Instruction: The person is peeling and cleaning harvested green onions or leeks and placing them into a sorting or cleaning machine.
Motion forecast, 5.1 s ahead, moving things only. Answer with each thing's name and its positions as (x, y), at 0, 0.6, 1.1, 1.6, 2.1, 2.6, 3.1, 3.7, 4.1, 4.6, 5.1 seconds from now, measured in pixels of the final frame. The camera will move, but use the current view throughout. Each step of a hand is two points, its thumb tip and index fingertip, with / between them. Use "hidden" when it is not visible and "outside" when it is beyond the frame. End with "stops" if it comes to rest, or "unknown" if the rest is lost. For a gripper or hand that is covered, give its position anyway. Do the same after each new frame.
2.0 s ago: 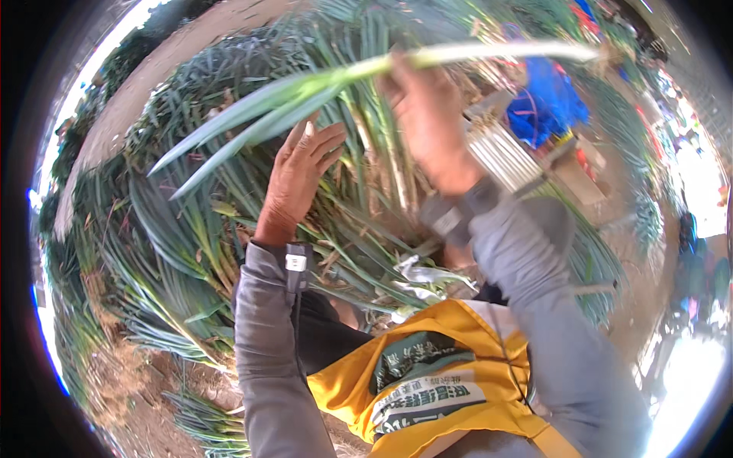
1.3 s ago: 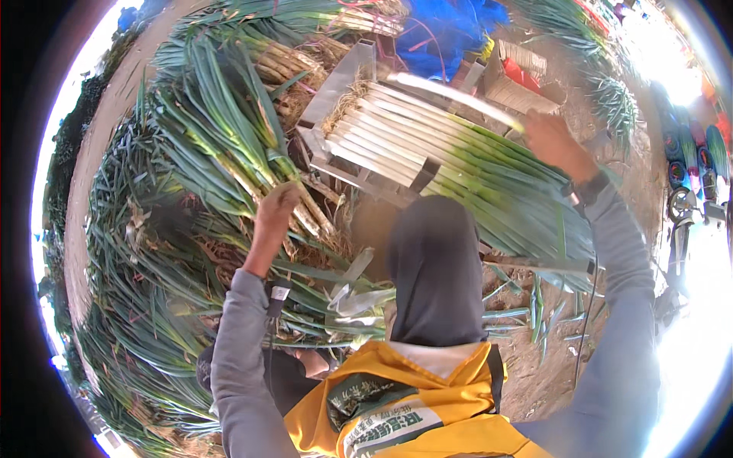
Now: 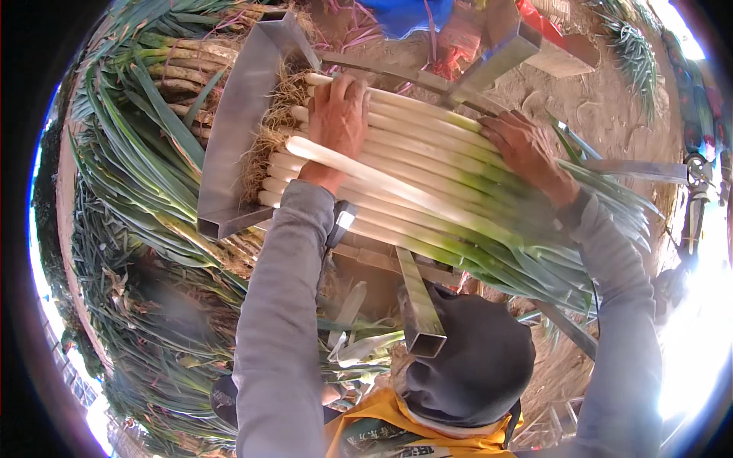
long green onion with white stalk: (470, 220) (470, 220) (470, 220) (470, 220) (464, 159) (446, 109) (468, 113) (466, 113) (455, 110) (471, 115) hidden
left hand: (370, 98)/(365, 87) (363, 95)/(357, 80) (359, 101)/(353, 87) (359, 100)/(354, 90) (357, 104)/(353, 90) (359, 103)/(354, 92) (357, 101)/(351, 72) (354, 107)/(354, 76) (355, 109)/(353, 77) (351, 103)/(341, 74) (277, 296)/(273, 258)
right hand: (489, 135)/(484, 123) (491, 135)/(485, 122) (488, 137)/(483, 124) (487, 139)/(484, 120) (489, 181)/(468, 149) (479, 127)/(457, 101) (475, 124)/(473, 105) (465, 118)/(465, 116) (458, 113)/(465, 111) (476, 136)/(475, 114) (508, 205)/(493, 166)

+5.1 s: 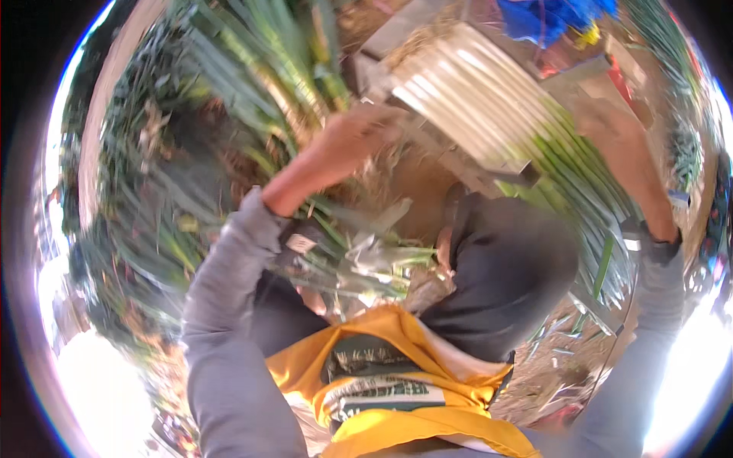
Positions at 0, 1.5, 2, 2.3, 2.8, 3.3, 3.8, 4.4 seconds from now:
green onion with curved stalk: hidden (216, 202) (186, 259) (183, 265) (157, 278) (151, 289) (165, 272) (153, 273)
left hand: (393, 128)/(391, 109) (147, 294)/(151, 275) (162, 240)/(170, 230) (144, 257)/(147, 243) (134, 274)/(137, 258) (129, 288)/(125, 274) (131, 270)/(135, 255) (123, 270)/(118, 261)
right hand: (580, 125)/(573, 109) (251, 225)/(268, 224) (284, 308)/(276, 293) (288, 251)/(301, 226) (174, 289)/(177, 275) (328, 260)/(325, 247) (173, 280)/(173, 256) (273, 279)/(271, 262)

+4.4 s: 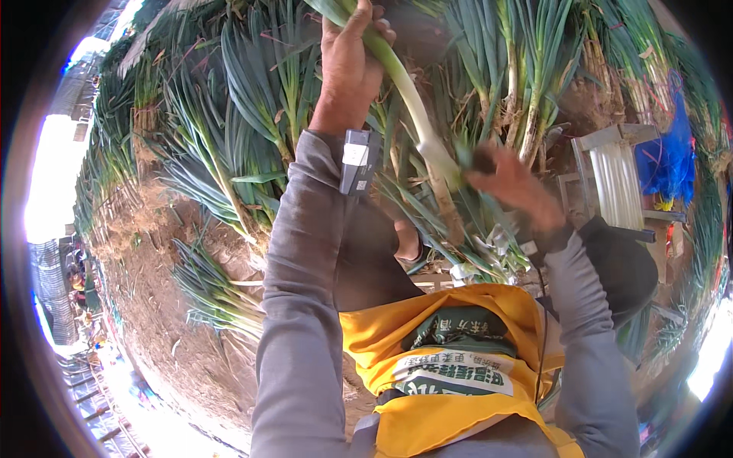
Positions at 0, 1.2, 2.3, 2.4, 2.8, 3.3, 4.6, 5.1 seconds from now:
green onion with curved stalk: (384, 52) (413, 75) (349, 58) (358, 63) (368, 59) (349, 65) (328, 64) (338, 63)
left hand: (368, 6)/outside (362, 4)/(395, 13) outside outside outside outside/(303, 10) (273, 27)/(287, 28) (292, 18)/(302, 23)
right hand: (469, 186)/(471, 173) (445, 111)/(445, 99) (483, 234)/(487, 226) (476, 208)/(476, 194) (416, 130)/(421, 118) (465, 190)/(466, 189) (447, 180)/(443, 186) (498, 238)/(497, 228)

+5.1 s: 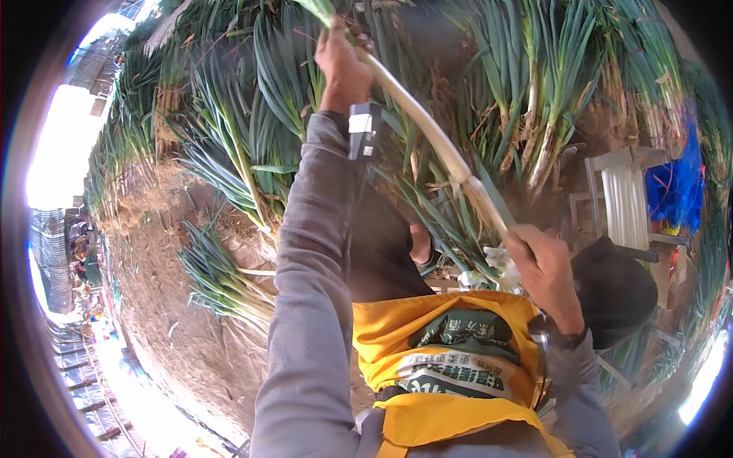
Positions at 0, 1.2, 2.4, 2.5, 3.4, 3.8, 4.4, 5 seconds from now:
green onion with curved stalk: (372, 65) (345, 34) (335, 43) (335, 45) (375, 60) (402, 54) hidden (645, 251)
left hand: (332, 17)/(341, 23) (325, 18)/(327, 20) (351, 37)/(343, 30) (342, 32)/(334, 26) (343, 10)/(344, 13) (359, 25)/(384, 24) (493, 68)/(502, 78) (473, 61)/(480, 63)
right hand: (511, 243)/(510, 234) (486, 211)/(482, 191) (493, 249)/(496, 249) (495, 254)/(497, 253) (507, 213)/(505, 208) (469, 162)/(465, 139) unknown

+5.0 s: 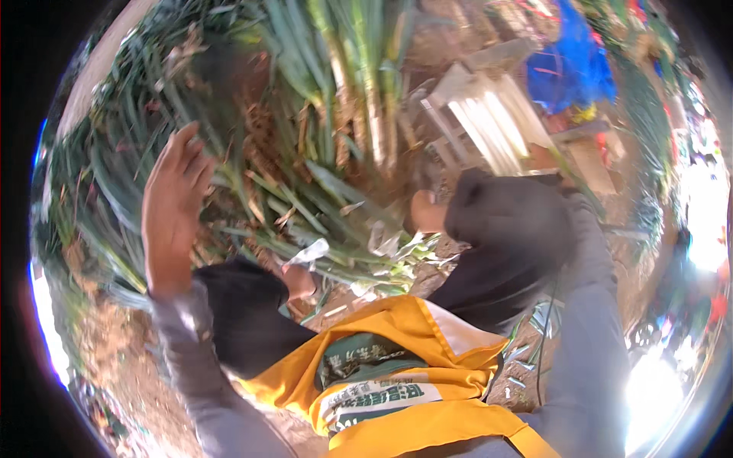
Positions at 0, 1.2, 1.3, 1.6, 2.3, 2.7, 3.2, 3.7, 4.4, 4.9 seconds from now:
thick leafy green onion: hidden (242, 172) (242, 166) (210, 153) (178, 169) (165, 192) (145, 189) (186, 162) (156, 177) (157, 166)
left hand: (173, 144)/(195, 126) (119, 206)/(135, 187) (113, 212)/(128, 187) (119, 192)/(130, 176) (137, 145)/(156, 125) (118, 163)/(139, 137) (122, 173)/(120, 161) (144, 158)/(158, 141) (135, 166)/(136, 157) (142, 159)/(127, 148)
right hand: (532, 169)/(532, 157) (275, 218)/(284, 213) (277, 212)/(286, 210) (262, 192)/(269, 196) (223, 198)/(227, 169) (174, 212)/(186, 184) (336, 240)/(339, 221) (186, 169)/(193, 146) (247, 201)/(254, 195) (227, 182)/(222, 160)

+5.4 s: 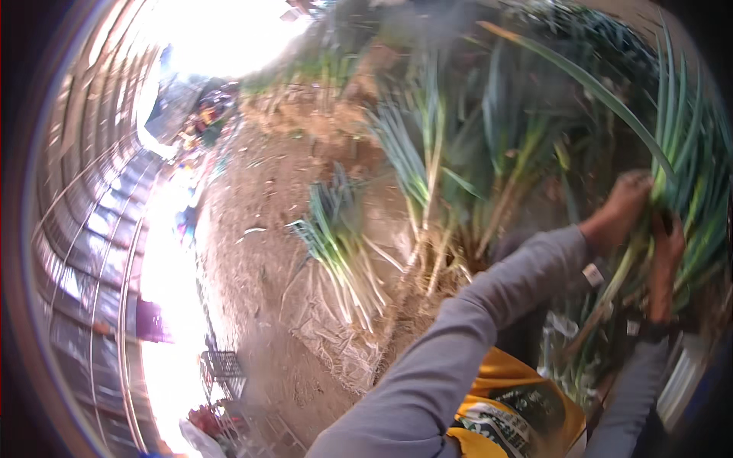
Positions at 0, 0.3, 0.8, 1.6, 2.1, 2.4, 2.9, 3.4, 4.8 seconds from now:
thick leafy green onion: (653, 206) (646, 178) (644, 199) (616, 180) (634, 188) (636, 195) (633, 199) (615, 189) (555, 163)
left hand: (651, 180)/(650, 173) (648, 174)/(651, 163) (649, 180)/(654, 179) (622, 149)/(622, 131) (640, 154)/(640, 134) (644, 167)/(645, 153) (647, 166)/(639, 151) (614, 122)/(619, 126) (537, 121)/(540, 122)
right hand: (659, 215)/(662, 208) (650, 212)/(651, 203) (643, 220)/(648, 211) (594, 320)/(598, 322) (628, 247)/(635, 236) (628, 238)/(634, 231) (616, 258)/(621, 251) (610, 296)/(611, 296) (600, 348)/(604, 352)

